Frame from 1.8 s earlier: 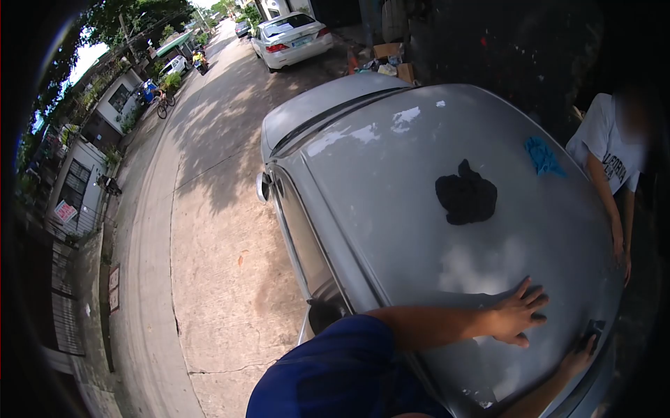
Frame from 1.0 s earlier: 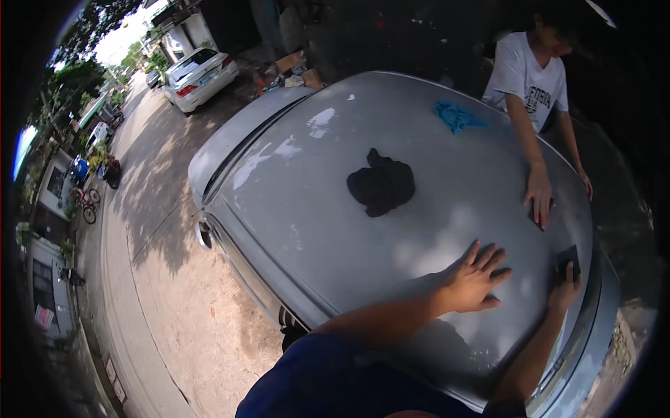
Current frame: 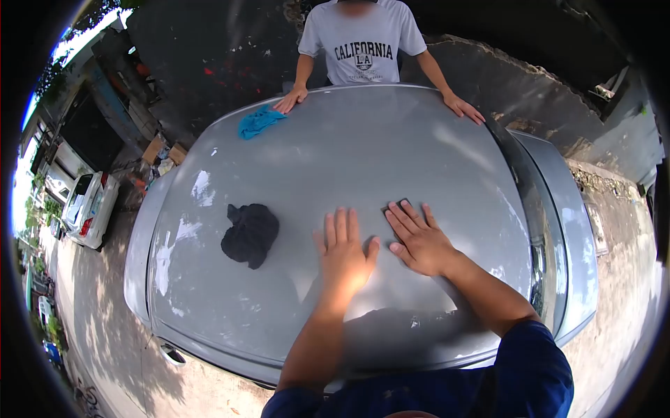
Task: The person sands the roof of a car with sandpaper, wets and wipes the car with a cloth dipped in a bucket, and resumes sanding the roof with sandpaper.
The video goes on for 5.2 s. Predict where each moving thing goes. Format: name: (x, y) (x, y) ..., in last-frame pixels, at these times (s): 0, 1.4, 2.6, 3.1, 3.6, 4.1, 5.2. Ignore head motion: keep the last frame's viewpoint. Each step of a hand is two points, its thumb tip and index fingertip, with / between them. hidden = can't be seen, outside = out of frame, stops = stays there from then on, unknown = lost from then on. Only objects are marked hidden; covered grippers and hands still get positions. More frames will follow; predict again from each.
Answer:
dark gray sandpaper sheet: (402, 211) (492, 161) (360, 190) (416, 170) (461, 154) hidden (452, 192)
left hand: (377, 242)/(350, 214) (337, 240)/(313, 222) (325, 240)/(305, 229) (327, 236)/(308, 226) (335, 237)/(319, 227) (339, 237)/(324, 227) (347, 240)/(328, 224)
right hand: (395, 244)/(392, 213) (481, 161)/(491, 152) (355, 216)/(357, 184) (467, 150)/(476, 141) (445, 166)/(460, 148) unknown

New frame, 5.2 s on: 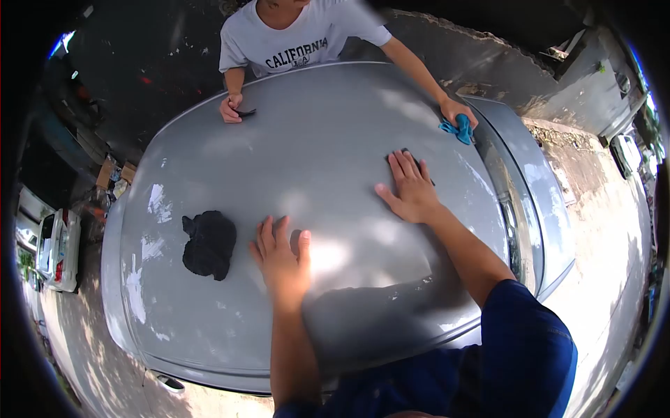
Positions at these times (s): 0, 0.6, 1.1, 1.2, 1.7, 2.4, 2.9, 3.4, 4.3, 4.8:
dark gray sandpaper sheet: (408, 164) (421, 121) (426, 157) (427, 165) (430, 212) (380, 159) (420, 133) (375, 142) (387, 130) (394, 145)
black cloth: (209, 243) (209, 243) (209, 243) (213, 236) (430, 172) (260, 223) (255, 228) stops
left hand: (305, 232)/(283, 218) (279, 299)/(244, 280) (220, 262)/(172, 271) (207, 228)/(174, 242) (437, 197)/(416, 172) (267, 235)/(233, 218) unknown
right hand: (379, 188)/(398, 158) (402, 133)/(415, 115) (402, 155)/(411, 126) (407, 173)/(413, 141) (421, 234)/(431, 194) (356, 190)/(369, 153) (394, 140)/(416, 121) (360, 149)/(375, 121) (369, 151)/(381, 127) (374, 170)/(385, 137)

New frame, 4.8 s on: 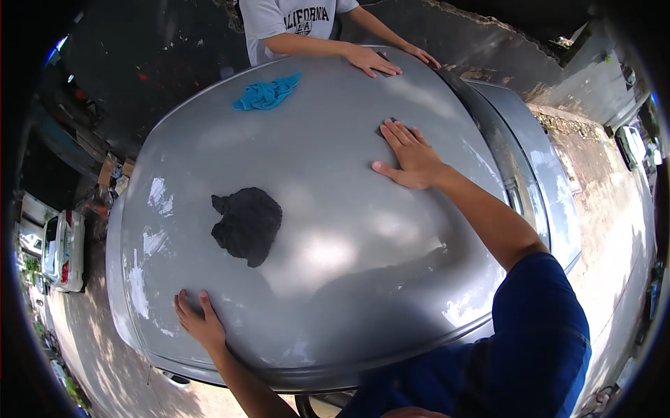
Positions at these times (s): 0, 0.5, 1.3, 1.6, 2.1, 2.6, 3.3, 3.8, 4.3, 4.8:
dark gray sandpaper sheet: (395, 131) (389, 117) (395, 111) (369, 130) (442, 122) (478, 143) (476, 138) (451, 93) (492, 239) (443, 86)
right hand: (373, 158)/(385, 123) (366, 143)/(380, 114) (361, 125)/(384, 101) (344, 153)/(362, 119) (403, 127)/(424, 108) (467, 171)/(472, 141) (472, 163)/(470, 134) (443, 104)/(444, 89) (478, 283)/(485, 238) (431, 92)/(437, 81)

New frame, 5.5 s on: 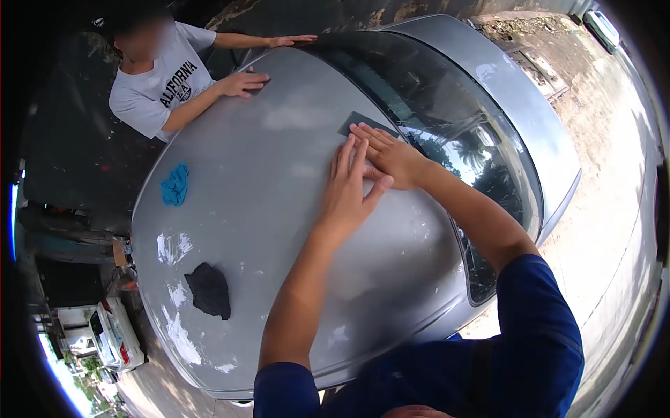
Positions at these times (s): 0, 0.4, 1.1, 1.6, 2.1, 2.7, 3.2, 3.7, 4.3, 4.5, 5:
dark gray sandpaper sheet: (359, 126) hidden hidden hidden hidden hidden (407, 190) (387, 146) (344, 233) (347, 108) (312, 173)
black cloth: (209, 291) (209, 291) (209, 291) (209, 291) (209, 291) (209, 291) (209, 291) (209, 291) (209, 291) (209, 291) (235, 246)
left hand: (389, 178)/(364, 143) (357, 78)/(327, 66) (420, 191)/(382, 152) (391, 138)/(354, 110) (404, 157)/(370, 125) (338, 292)/(307, 261) (340, 290)/(310, 260) (249, 358)/(230, 356) (241, 363)/(227, 365) (242, 363)/(226, 365) (251, 248)/(217, 241)
right hand: (365, 171)/(354, 135) (322, 111)/(307, 90) (364, 211)/(357, 168) (347, 156)/(334, 122) (355, 171)/(348, 131) (324, 119)/(326, 88) (399, 246)/(403, 193) (379, 190)/(381, 145) (344, 293)/(332, 238) (329, 161)/(336, 121) (308, 223)/(306, 175)

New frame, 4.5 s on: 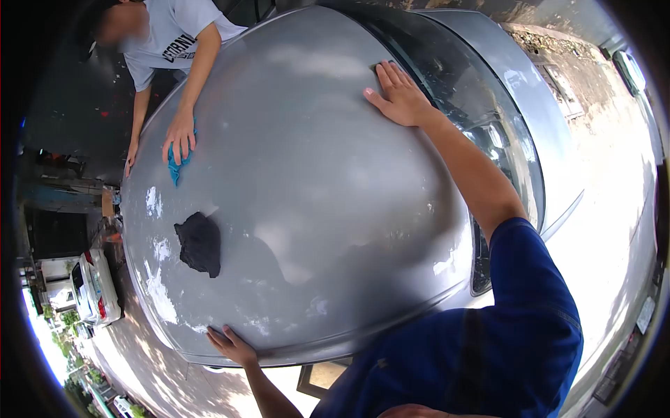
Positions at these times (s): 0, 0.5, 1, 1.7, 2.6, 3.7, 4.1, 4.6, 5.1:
dark gray sandpaper sheet: (386, 71) (340, 126) (351, 122) (366, 116) (351, 81) (328, 88) (305, 94) (271, 157) (336, 118)
black cloth: (199, 243) (237, 196) (354, 101) (206, 283) stops
left hand: (224, 327)/(207, 328) (256, 199)/(218, 188) (365, 120)/(331, 99) (196, 298)/(185, 295) (201, 295)/(189, 298) unknown
right hand: (358, 119)/(371, 82) (327, 179)/(333, 128) (332, 153)/(333, 131) (341, 162)/(361, 109) (311, 112)/(344, 73) (313, 113)/(329, 77) (277, 133)/(294, 96) (258, 207)/(265, 153) (314, 162)/(337, 112)

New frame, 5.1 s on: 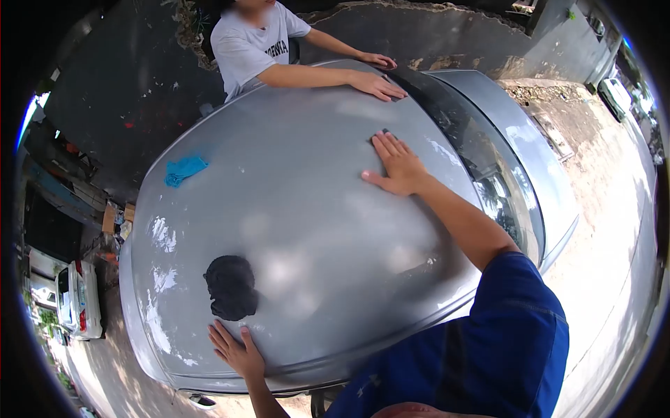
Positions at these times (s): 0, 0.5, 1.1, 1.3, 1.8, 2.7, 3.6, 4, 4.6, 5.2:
dark gray sandpaper sheet: (384, 139) (419, 145) (425, 151) (415, 160) (416, 168) (369, 159) (359, 138) (339, 142) (345, 149) (328, 219)
left hand: (242, 327)/(214, 321) (273, 330)/(268, 335) (350, 227)/(322, 194) (325, 256)/(287, 230) (305, 330)/(258, 316) (196, 339)/(185, 357) (192, 339)/(180, 352) (195, 341)/(183, 353) (192, 344)/(182, 354) (311, 212)/(292, 195)
right hand: (366, 171)/(382, 137) (394, 171)/(413, 141) (417, 144)/(436, 125) (397, 194)/(412, 158) (409, 191)/(414, 158) (361, 168)/(371, 140) (318, 155)/(349, 126) (308, 163)/(334, 132) (351, 150)/(359, 144) (326, 206)/(319, 198)

